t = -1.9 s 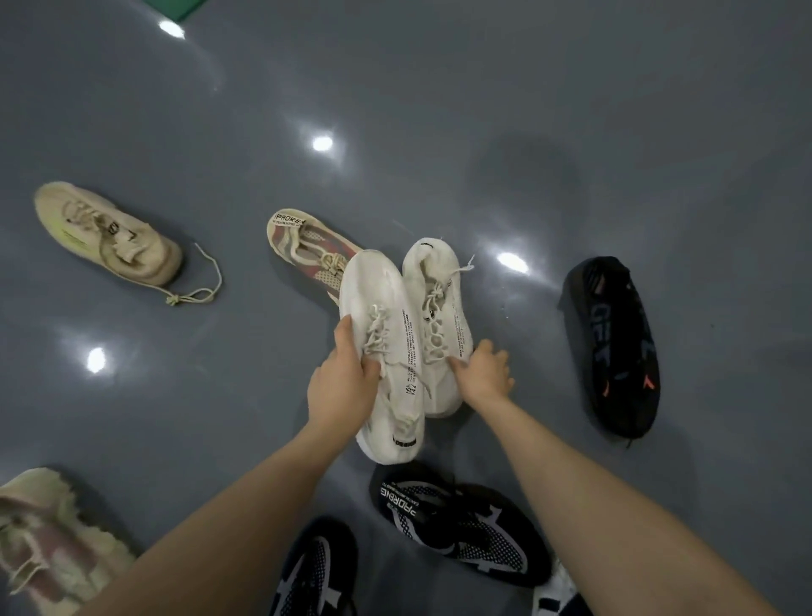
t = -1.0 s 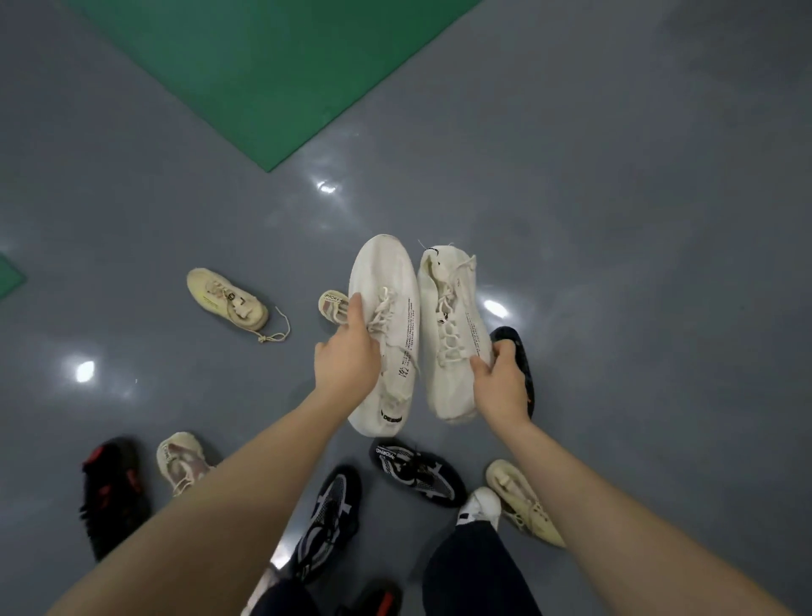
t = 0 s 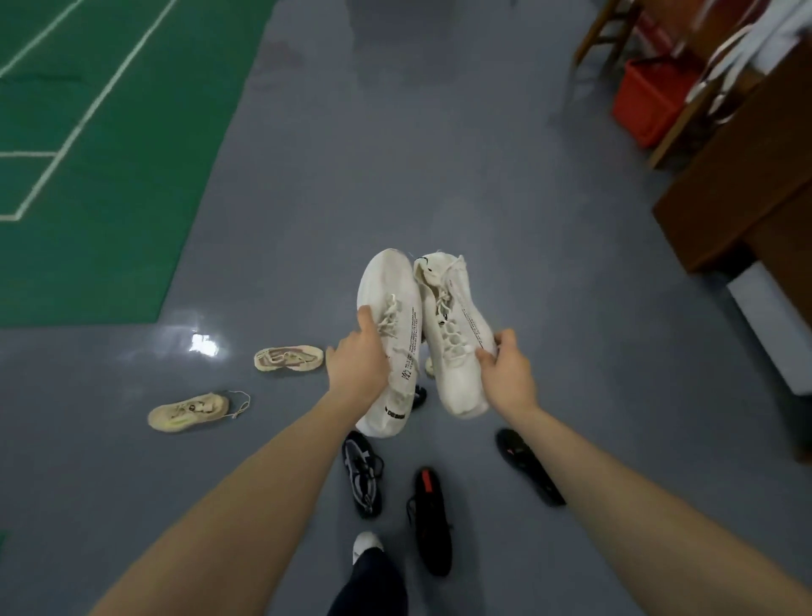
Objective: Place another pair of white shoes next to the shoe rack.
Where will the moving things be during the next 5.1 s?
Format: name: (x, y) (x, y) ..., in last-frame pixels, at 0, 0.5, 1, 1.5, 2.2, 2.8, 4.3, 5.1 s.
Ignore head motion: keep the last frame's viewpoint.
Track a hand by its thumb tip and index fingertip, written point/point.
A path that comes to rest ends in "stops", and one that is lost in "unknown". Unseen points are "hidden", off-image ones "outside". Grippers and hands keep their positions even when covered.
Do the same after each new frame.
white sneaker with black text: (391, 340) (726, 454) outside outside outside outside outside outside
white sneaker with black text: (454, 334) (802, 481) outside outside outside outside outside outside
left hand: (367, 346)/(365, 312) (721, 452)/(718, 415) outside outside outside outside outside outside
right hand: (483, 348)/(492, 345) outside outside outside unknown

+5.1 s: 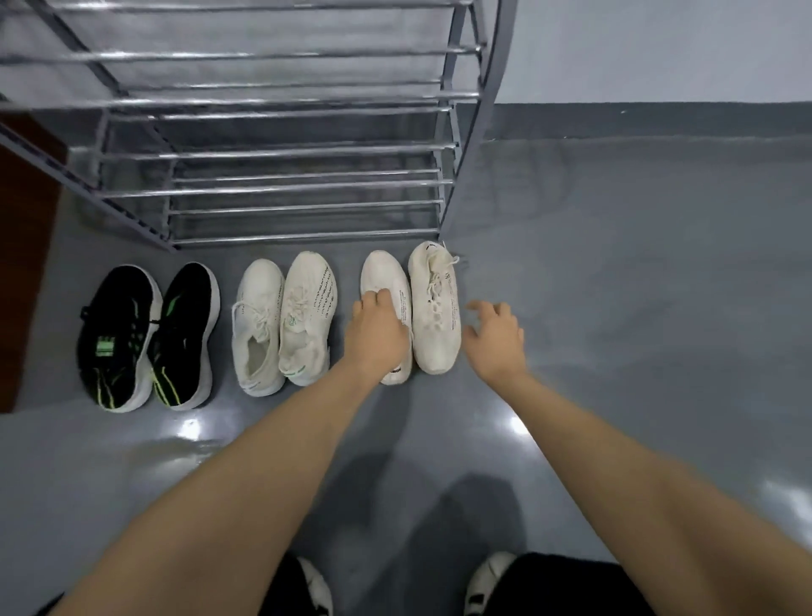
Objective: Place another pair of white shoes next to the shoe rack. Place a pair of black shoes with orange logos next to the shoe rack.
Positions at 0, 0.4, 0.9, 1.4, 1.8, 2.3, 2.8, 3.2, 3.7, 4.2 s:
left hand: (395, 318)/(383, 293) (490, 190)/(465, 168) unknown
right hand: (474, 324)/(475, 303) (681, 276)/(632, 253) unknown

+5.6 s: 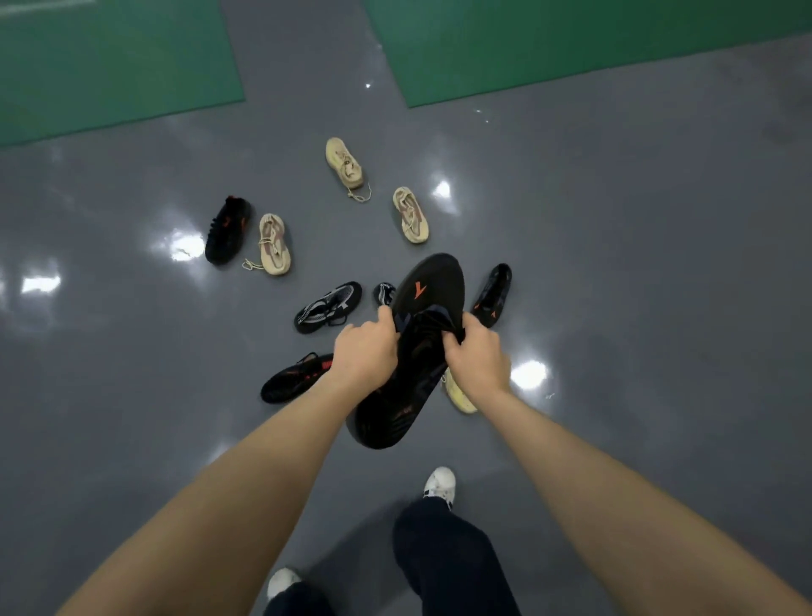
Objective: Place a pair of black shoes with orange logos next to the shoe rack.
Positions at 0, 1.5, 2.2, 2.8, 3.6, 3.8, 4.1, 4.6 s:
black shoe with orange logo: (411, 351) (470, 288) (482, 280) (573, 249) (720, 351) (710, 418) (700, 584) outside
black shoe with orange logo: (492, 295) (492, 295) (506, 288) (614, 264) (762, 420) (739, 503) outside outside
left hand: (395, 327)/(383, 318) (464, 276)/(460, 277) (474, 270)/(473, 268) (567, 230)/(566, 226) (742, 311)/(747, 301) (742, 380)/(754, 374) (736, 551)/(776, 556) outside
right hand: (448, 330)/(451, 328) (502, 297)/(509, 304) (519, 300)/(516, 301) (634, 286)/(626, 291) (781, 481)/(751, 476) (750, 567)/(717, 557) outside outside

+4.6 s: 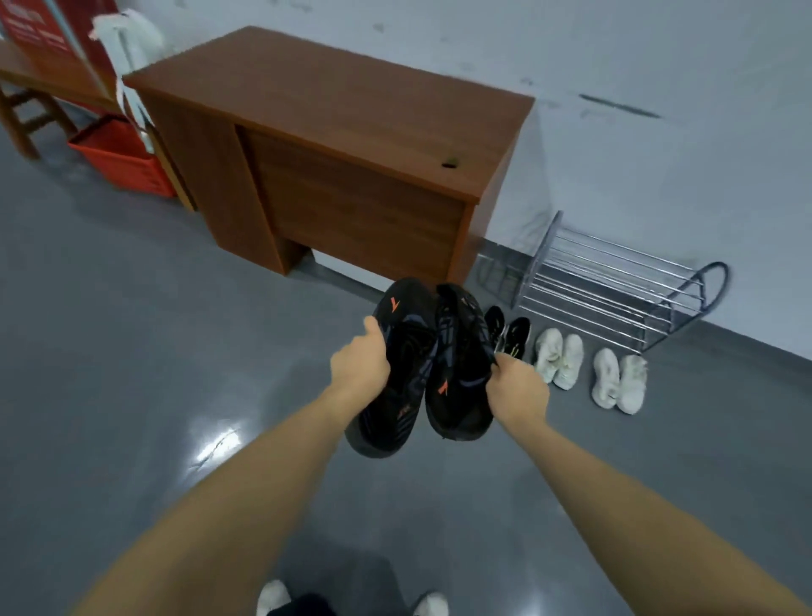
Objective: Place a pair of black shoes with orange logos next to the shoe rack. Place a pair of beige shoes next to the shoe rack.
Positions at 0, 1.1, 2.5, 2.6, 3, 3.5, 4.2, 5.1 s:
black shoe with orange logo: (398, 366) (574, 321) (480, 389) (479, 390) (477, 389) (477, 389) (477, 389) hidden
black shoe with orange logo: (459, 362) (616, 325) (502, 396) (499, 397) (499, 397) (499, 397) (499, 397) hidden
left hand: (374, 350)/(368, 328) (559, 305)/(555, 293) (472, 378)/(469, 378) (473, 379)/(468, 381) (484, 386)/(475, 381) (488, 353)/(483, 354) (387, 306)/(390, 311) (78, 460)/(83, 466)
right hand: (506, 368)/(500, 381) (640, 337)/(633, 345) (514, 407)/(512, 408) (511, 407)/(508, 408) (506, 401)/(508, 396) (520, 363)/(512, 360) (435, 286)/(429, 291) (134, 380)/(132, 396)

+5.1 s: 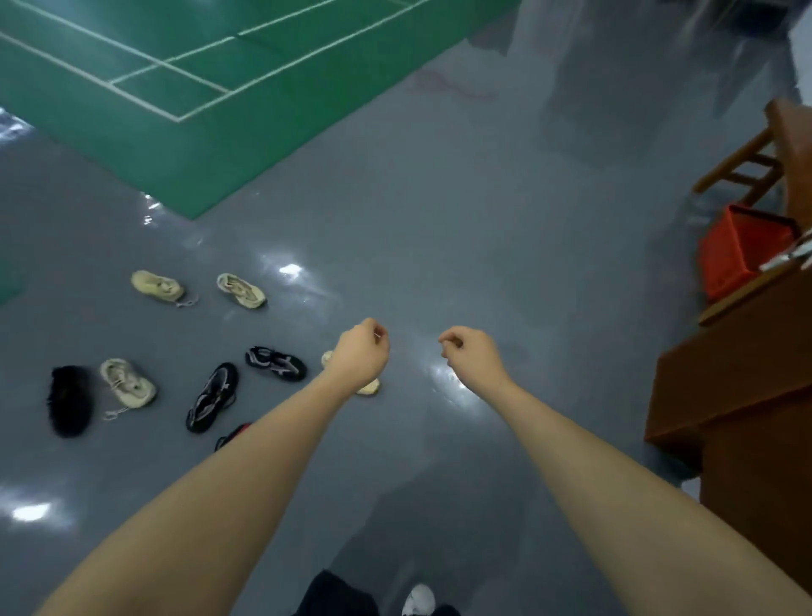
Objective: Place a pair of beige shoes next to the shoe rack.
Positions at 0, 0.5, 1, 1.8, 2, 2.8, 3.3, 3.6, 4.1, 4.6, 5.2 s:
beige sneaker: (355, 377) (355, 377) (355, 377) (355, 377) (355, 377) (333, 351) (273, 309) (216, 283) (172, 221) (104, 199) (47, 216)
left hand: (382, 333)/(382, 334) (294, 284)/(298, 285) (273, 255)/(275, 259) (320, 331)/(316, 332) (326, 348)/(322, 350) (328, 342)/(311, 343) (255, 298)/(246, 300) (201, 263)/(185, 275) (137, 208)/(132, 215) (63, 187)/(58, 193) (3, 207)/(1, 215)
right hand: (451, 348)/(438, 348) (359, 288)/(349, 291) (332, 258)/(325, 263) (349, 334)/(350, 335) (348, 349)/(350, 349) (336, 335)/(338, 339) (274, 288)/(282, 293) (216, 261)/(225, 263) (164, 196)/(178, 192) (95, 173)/(112, 175) (30, 187)/(49, 187)

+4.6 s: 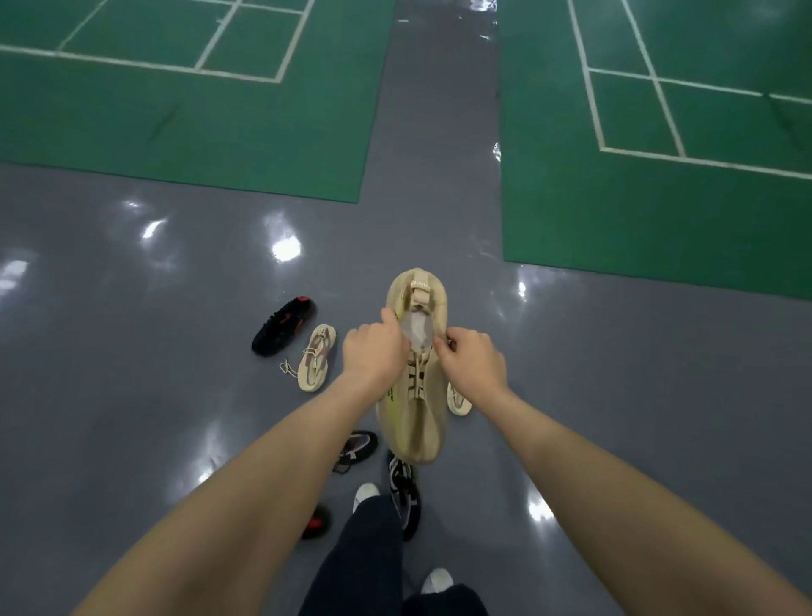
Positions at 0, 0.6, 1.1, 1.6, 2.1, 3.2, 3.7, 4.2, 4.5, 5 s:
beige sneaker: (414, 366) (368, 278) (391, 258) (394, 288) (389, 297) (224, 333) outside outside hidden hidden
beige sneaker: (418, 292) (418, 292) (418, 292) (418, 292) (414, 296) (248, 307) outside outside hidden hidden
left hand: (394, 327)/(385, 322) (353, 253)/(346, 254) (381, 246)/(376, 248) (381, 277)/(380, 283) (378, 287)/(376, 291) (188, 323)/(181, 333) outside unknown
right hand: (440, 336)/(450, 360) (389, 255)/(400, 274) (404, 249)/(414, 255) (422, 291)/(431, 295) (428, 300)/(424, 302) (279, 289)/(268, 298) (60, 602)/outside outside unknown

